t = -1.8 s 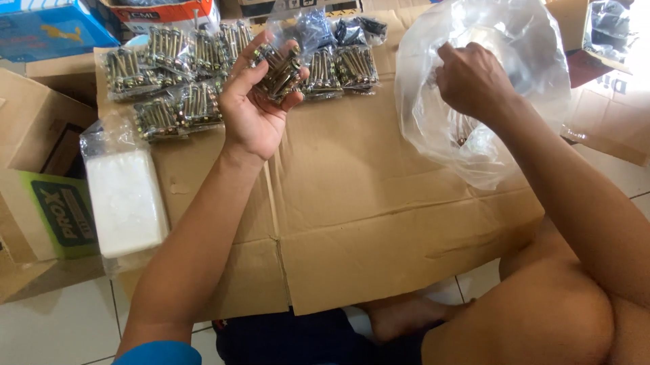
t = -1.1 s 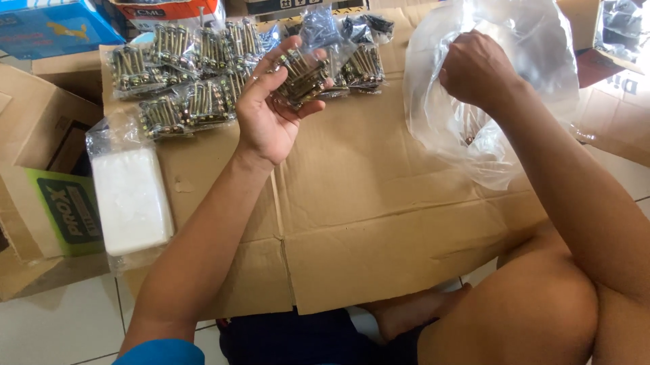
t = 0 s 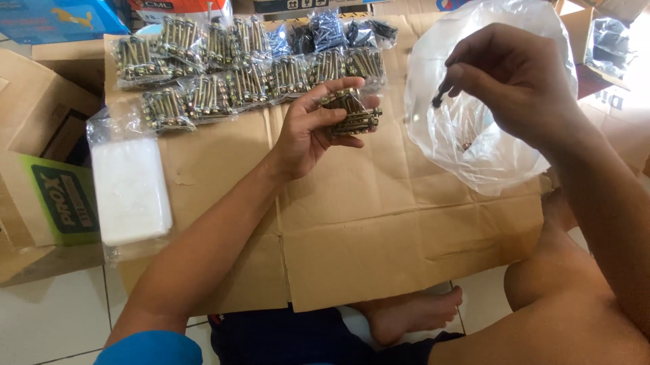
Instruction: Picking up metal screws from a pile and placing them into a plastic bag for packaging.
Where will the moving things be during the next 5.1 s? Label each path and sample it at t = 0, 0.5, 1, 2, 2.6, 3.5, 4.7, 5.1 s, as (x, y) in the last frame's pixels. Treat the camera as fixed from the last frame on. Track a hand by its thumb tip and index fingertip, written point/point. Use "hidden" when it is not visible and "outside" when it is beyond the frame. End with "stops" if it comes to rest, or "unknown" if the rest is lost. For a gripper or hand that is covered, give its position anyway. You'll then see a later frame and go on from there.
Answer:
small clear bag of screws: (352, 112) (364, 127) (364, 130) (359, 130) (340, 98) (328, 92) (347, 110) (356, 120)
long metal screw: (441, 93) (393, 111) hidden hidden hidden hidden hidden hidden
long metal screw: hidden hidden hidden hidden hidden hidden (437, 78) (389, 97)
left hand: (343, 115)/(358, 78) (347, 121)/(373, 89) (352, 120)/(378, 91) (358, 133)/(376, 90) (325, 106)/(337, 59) (317, 97)/(327, 53) (326, 98)/(350, 74) (338, 119)/(361, 83)
right hand: (454, 81)/(453, 66) (411, 114)/(413, 108) (382, 133)/(388, 123) (387, 132)/(379, 123) (478, 28)/(466, 28) (460, 60)/(462, 73) (451, 80)/(455, 60) (404, 112)/(413, 94)

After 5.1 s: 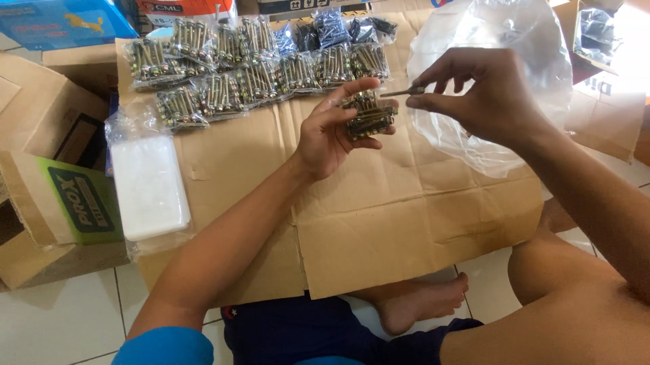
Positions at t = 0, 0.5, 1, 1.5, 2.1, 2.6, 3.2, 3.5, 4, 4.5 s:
small clear bag of screws: (370, 115) (370, 116) (357, 95) (380, 130) (379, 130) (375, 127) (384, 141) (374, 136) (375, 141) (380, 149)
long metal screw: (401, 92) (378, 106) hidden hidden hidden hidden hidden hidden hidden hidden
left hand: (353, 114)/(374, 79) (355, 118)/(377, 79) (359, 109)/(359, 69) (387, 124)/(386, 98) (384, 139)/(390, 116) (397, 132)/(388, 117) (393, 140)/(388, 123) (382, 145)/(376, 134) (391, 159)/(371, 148) (388, 136)/(376, 144)
right hand: (415, 106)/(425, 88) (391, 96)/(409, 102) (403, 101)/(406, 97) (406, 111)/(417, 115) (408, 127)/(411, 112) (396, 119)/(399, 111) (397, 130)/(387, 115) (391, 134)/(386, 134) (394, 137)/(389, 142) (387, 151)/(388, 137)

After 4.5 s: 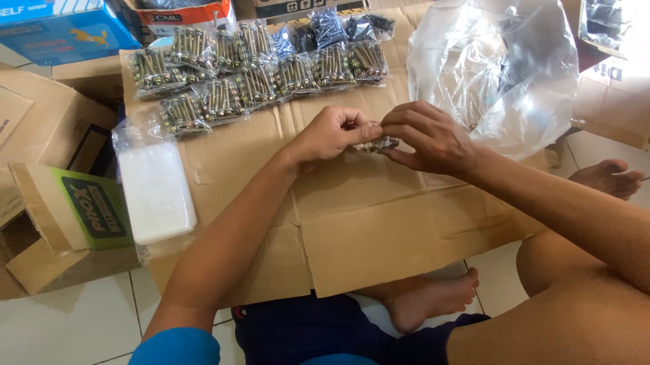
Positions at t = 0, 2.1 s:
small clear bag of screws: (375, 143) (327, 168)
left hand: (382, 129)/(371, 138) (346, 156)/(335, 162)

